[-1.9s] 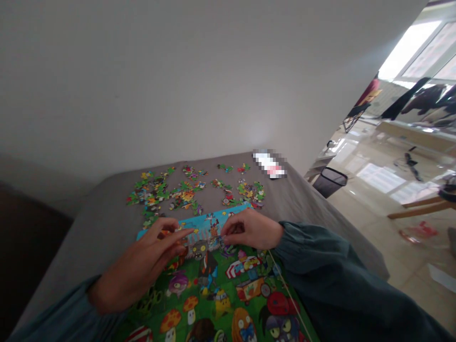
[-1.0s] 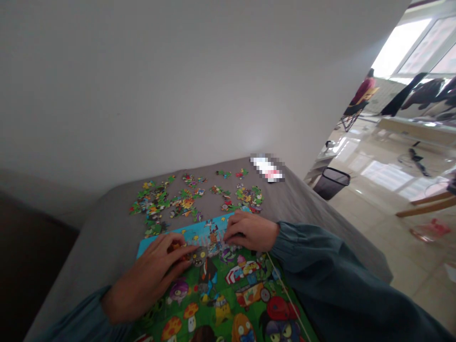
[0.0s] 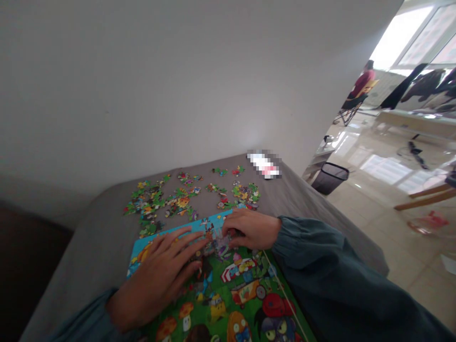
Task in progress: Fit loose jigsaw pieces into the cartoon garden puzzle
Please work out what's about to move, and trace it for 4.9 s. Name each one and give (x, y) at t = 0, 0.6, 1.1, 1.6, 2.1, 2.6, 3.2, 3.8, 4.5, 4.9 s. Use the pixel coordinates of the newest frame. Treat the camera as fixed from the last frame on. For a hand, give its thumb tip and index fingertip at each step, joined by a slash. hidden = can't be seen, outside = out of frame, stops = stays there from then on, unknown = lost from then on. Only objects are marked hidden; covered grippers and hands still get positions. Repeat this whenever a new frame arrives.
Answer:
small gray-purple jigsaw piece: (223, 241) (224, 244) (225, 243) (220, 246) (219, 247) (208, 237) (213, 237) (212, 243) (179, 262) (177, 267)
left hand: (197, 265)/(210, 243) (190, 265)/(196, 248) (189, 263)/(192, 248) (181, 263)/(182, 239) (181, 263)/(183, 245) (186, 264)/(196, 247) (185, 255)/(190, 235) (171, 251)/(178, 231) (172, 255)/(176, 230) (172, 256)/(175, 231)
right hand: (228, 251)/(223, 239) (230, 258)/(226, 242) (229, 255)/(227, 241) (224, 257)/(218, 247) (221, 255)/(223, 251) (213, 241)/(203, 233) (211, 240)/(212, 237) (209, 249)/(215, 242) (181, 265)/(181, 263) (183, 276)/(180, 274)

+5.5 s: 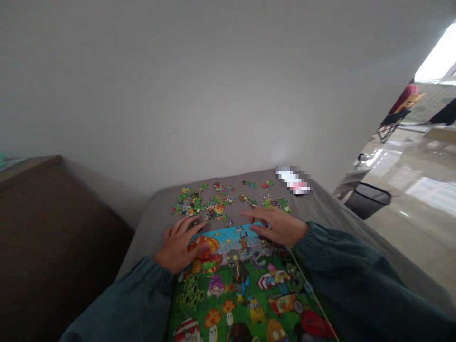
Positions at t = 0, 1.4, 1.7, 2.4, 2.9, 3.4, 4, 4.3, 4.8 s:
small multicolored jigsaw piece: hidden hidden hidden hidden hidden (218, 186) (218, 185) (213, 188) (251, 238)
left hand: (206, 244)/(206, 225) (213, 218)/(215, 214) (223, 216)/(224, 211) (238, 226)/(239, 210) (223, 194)/(224, 189) (213, 189)/(215, 188) (221, 187)/(218, 183) (217, 189)/(211, 185) (253, 237)/(250, 235)
right hand: (250, 230)/(239, 218) (266, 217)/(256, 215) (266, 217)/(256, 215) (265, 217)/(256, 217) (265, 217)/(256, 216) (266, 217)/(256, 216) (266, 216)/(256, 216) (266, 217)/(257, 216) (253, 238)/(240, 221)

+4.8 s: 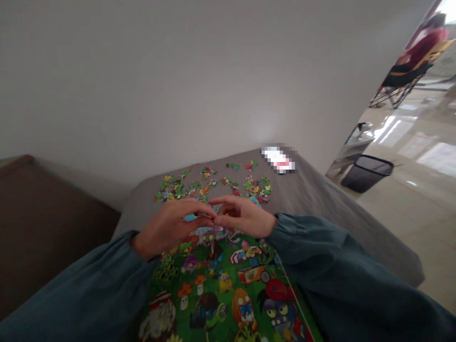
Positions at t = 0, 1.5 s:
small multicolored jigsaw piece: (214, 220) (179, 269)
left hand: (214, 219)/(215, 218) (181, 235)/(191, 232)
right hand: (216, 221)/(209, 205) (182, 271)/(179, 272)

